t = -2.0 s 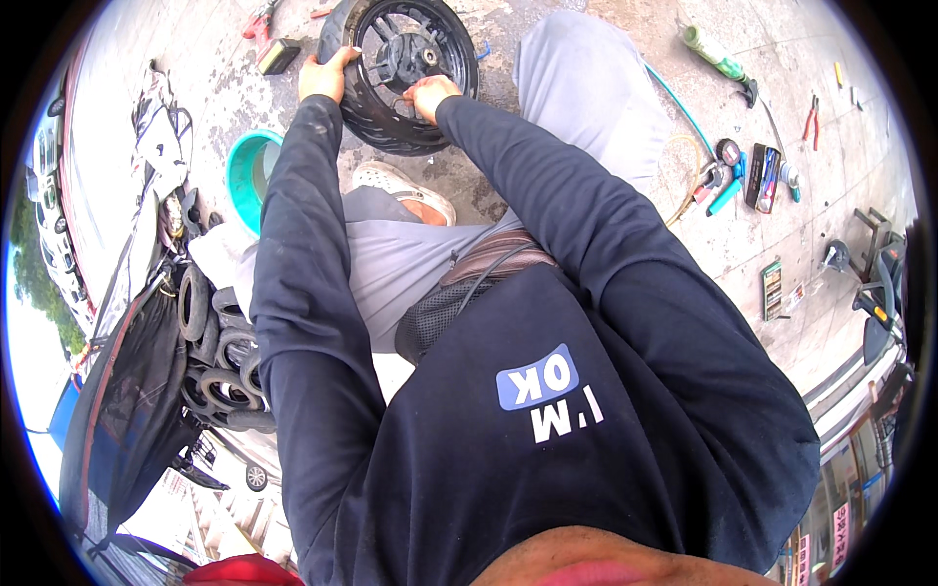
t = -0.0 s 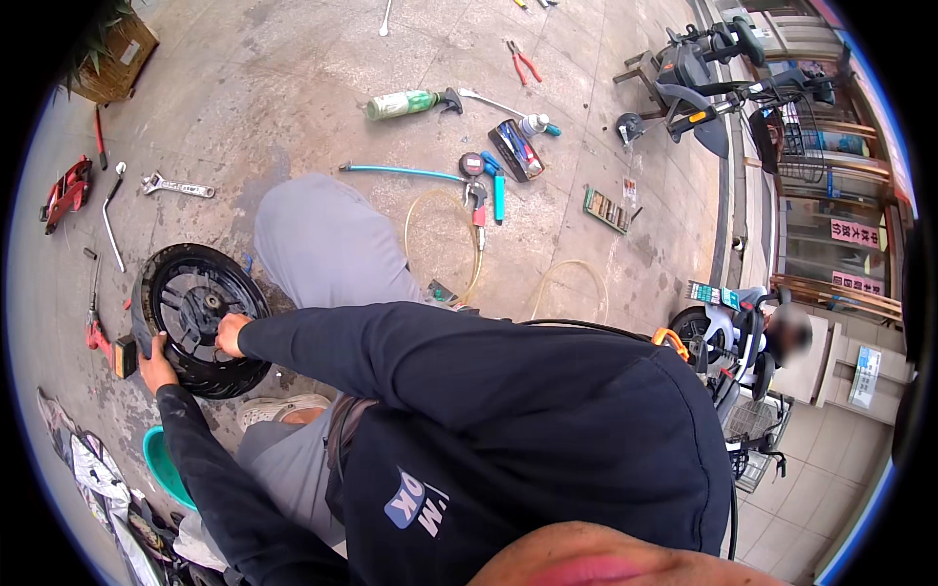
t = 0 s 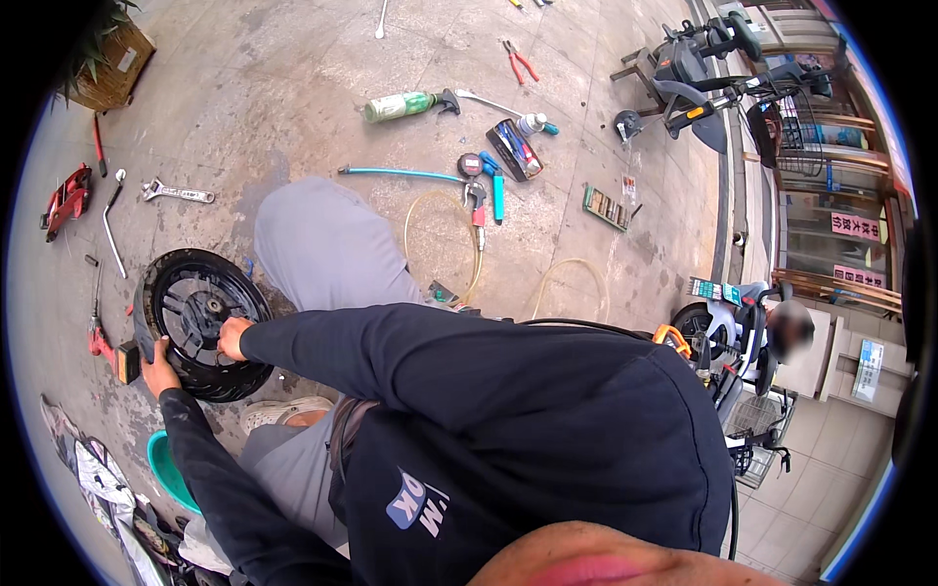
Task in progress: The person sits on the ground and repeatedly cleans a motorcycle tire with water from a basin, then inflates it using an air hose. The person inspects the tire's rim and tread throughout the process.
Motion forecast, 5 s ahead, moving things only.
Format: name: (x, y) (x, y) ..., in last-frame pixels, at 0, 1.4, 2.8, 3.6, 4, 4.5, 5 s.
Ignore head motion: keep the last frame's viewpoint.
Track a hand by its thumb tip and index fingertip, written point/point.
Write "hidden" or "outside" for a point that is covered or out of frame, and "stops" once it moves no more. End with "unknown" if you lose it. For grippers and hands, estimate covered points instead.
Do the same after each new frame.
left hand: (161, 336)/(145, 353) (173, 315)/(154, 327) (170, 318)/(153, 334) (171, 318)/(152, 334) (166, 317)/(149, 335) (169, 335)/(154, 351) (169, 353)/(151, 358)
right hand: (224, 353)/(222, 350) (222, 325)/(229, 334) (220, 330)/(227, 340) (221, 331)/(226, 340) (219, 330)/(225, 340) (237, 352)/(226, 348) (230, 353)/(228, 351)

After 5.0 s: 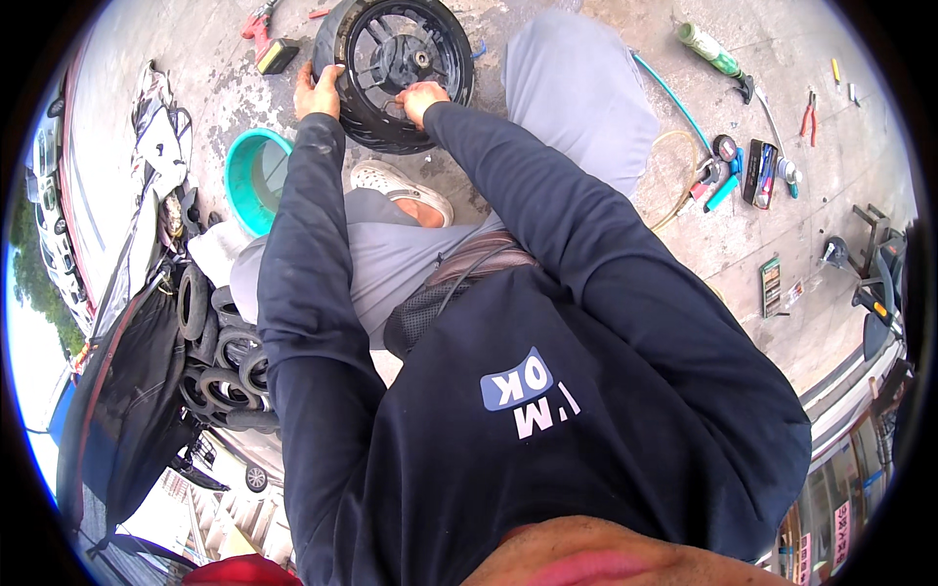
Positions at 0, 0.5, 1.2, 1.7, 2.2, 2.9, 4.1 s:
black motorcycle wheel with tire: (396, 66) (396, 67) (399, 66) (401, 66) (399, 65) (388, 69) (408, 83)
left hand: (336, 66)/(309, 63) (346, 71)/(311, 61) (346, 59)/(312, 48) (347, 56)/(314, 47) (347, 56)/(313, 46) (340, 60)/(308, 52) (372, 75)/(335, 55)
right hand: (396, 106)/(394, 104) (403, 115)/(392, 104) (392, 95)/(389, 106) (394, 94)/(390, 103) (394, 93)/(389, 102) (431, 33)/(431, 31) (404, 46)/(386, 27)

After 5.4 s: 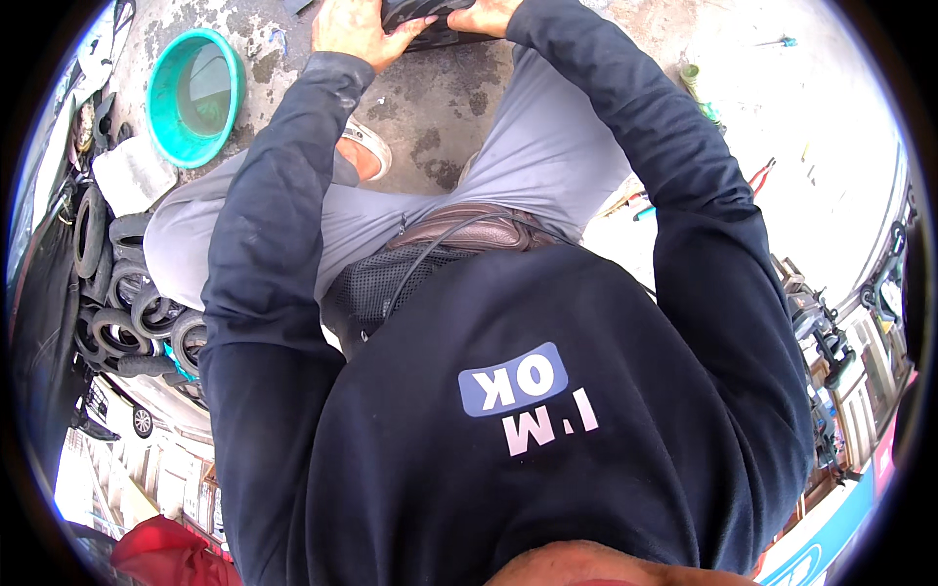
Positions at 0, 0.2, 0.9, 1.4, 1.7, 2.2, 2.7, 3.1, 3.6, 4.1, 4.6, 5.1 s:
black motorcycle wheel with tire: (432, 21) (427, 27) (443, 30) (454, 33) (449, 36) (420, 11) (403, 2) (393, 5) (409, 8) outside outside outside
left hand: (423, 18)/outside (418, 10)/outside (411, 8)/outside (426, 9)/outside (414, 11)/outside (409, 17)/outside outside (439, 50)/(436, 30) (305, 106)/(297, 106) (161, 124)/(161, 128) (209, 80)/(215, 77) outside
right hand: (453, 11)/outside (450, 6)/outside outside (486, 1)/outside outside outside outside outside outside outside outside outside

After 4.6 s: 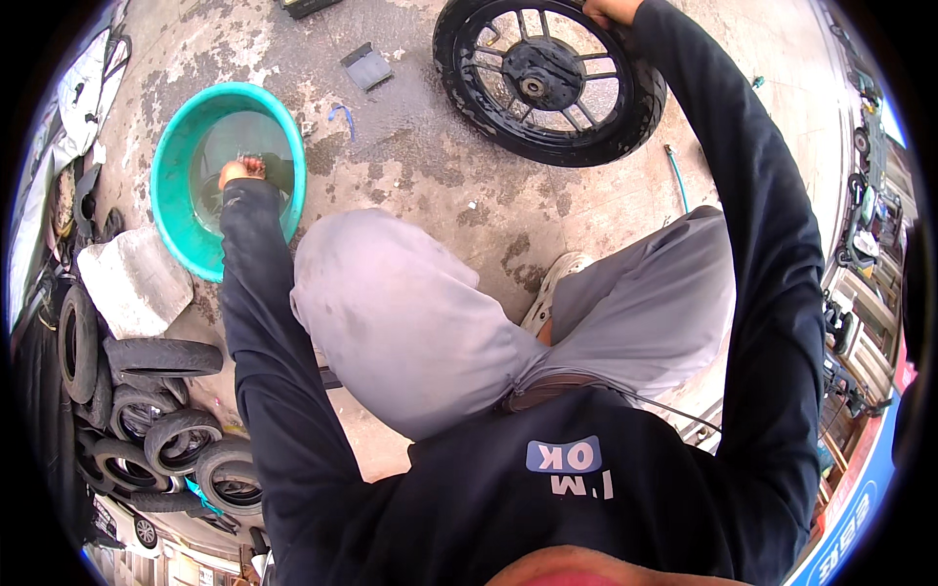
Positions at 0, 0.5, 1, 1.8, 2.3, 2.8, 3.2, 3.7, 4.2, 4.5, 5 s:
black motorcycle wheel with tire: (548, 76) (568, 90) (562, 98) (552, 93) (566, 101) (580, 99) (583, 99) (571, 96) (561, 93) (544, 90) (523, 84)
tire inflator gun with gauge and blue hose: (677, 176) hidden hidden (692, 244) (624, 131) (581, 105) (620, 118) (594, 119) (595, 119) (608, 104) (578, 33)
left hand: (231, 162)/(240, 159) outside/(575, 11) (528, 77)/(525, 16) (525, 39)/(517, 44) (542, 45)/(534, 57) (572, 47)/(562, 56) (580, 59)/(565, 59) (553, 52)/(540, 56) (532, 37)/(530, 50) (503, 33)/(505, 44) (460, 26)/(471, 37)
right hand: (597, 16)/(595, 15) (593, 50)/(596, 40) (599, 64)/(579, 19) (662, 166)/(675, 156) (630, 122)/(604, 117) (578, 107)/(568, 100) (586, 114)/(582, 107) (608, 126)/(613, 117) (595, 154)/(606, 143) (609, 137)/(608, 136) (677, 84)/(685, 87)

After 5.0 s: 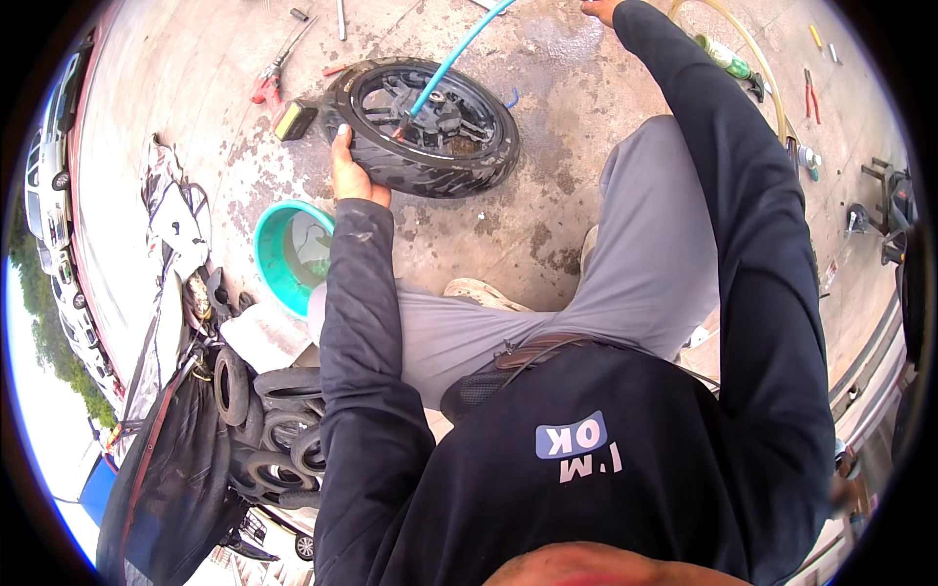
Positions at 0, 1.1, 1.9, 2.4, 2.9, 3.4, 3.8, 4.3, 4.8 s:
tire inflator gun with gauge and blue hose: (476, 32) (443, 52) (453, 54) stops
left hand: (342, 128)/(364, 121) (342, 135)/(357, 132) (362, 139)/(338, 146) (356, 141)/(330, 156) stops
right hand: (589, 10)/(605, 5) (571, 0)/outside (564, 5)/outside (562, 5)/outside (567, 6)/outside (566, 8)/outside (566, 7)/outside (566, 7)/outside (552, 13)/outside

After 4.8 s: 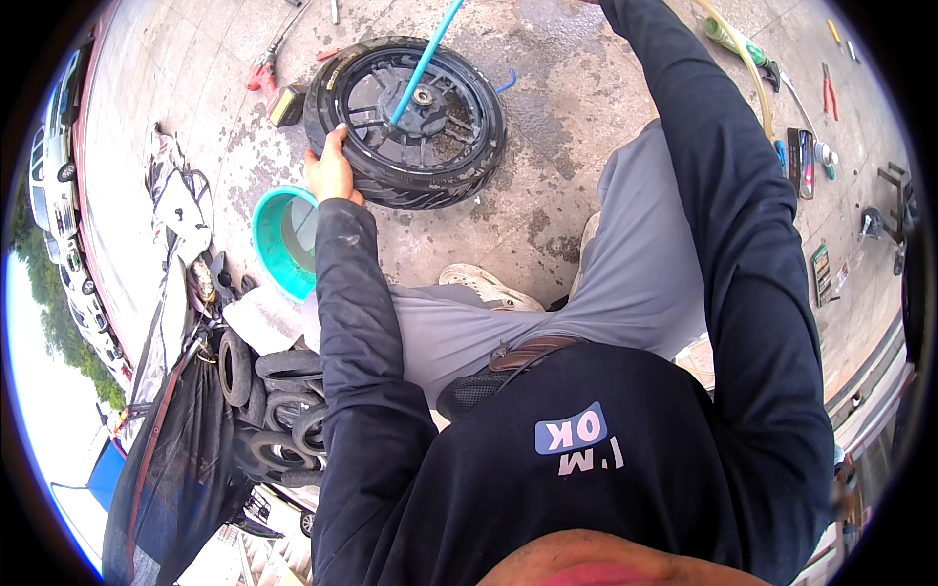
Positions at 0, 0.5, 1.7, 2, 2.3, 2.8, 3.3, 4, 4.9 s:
tire inflator gun with gauge and blue hose: (438, 37) (441, 36) outside outside outside outside outside outside outside

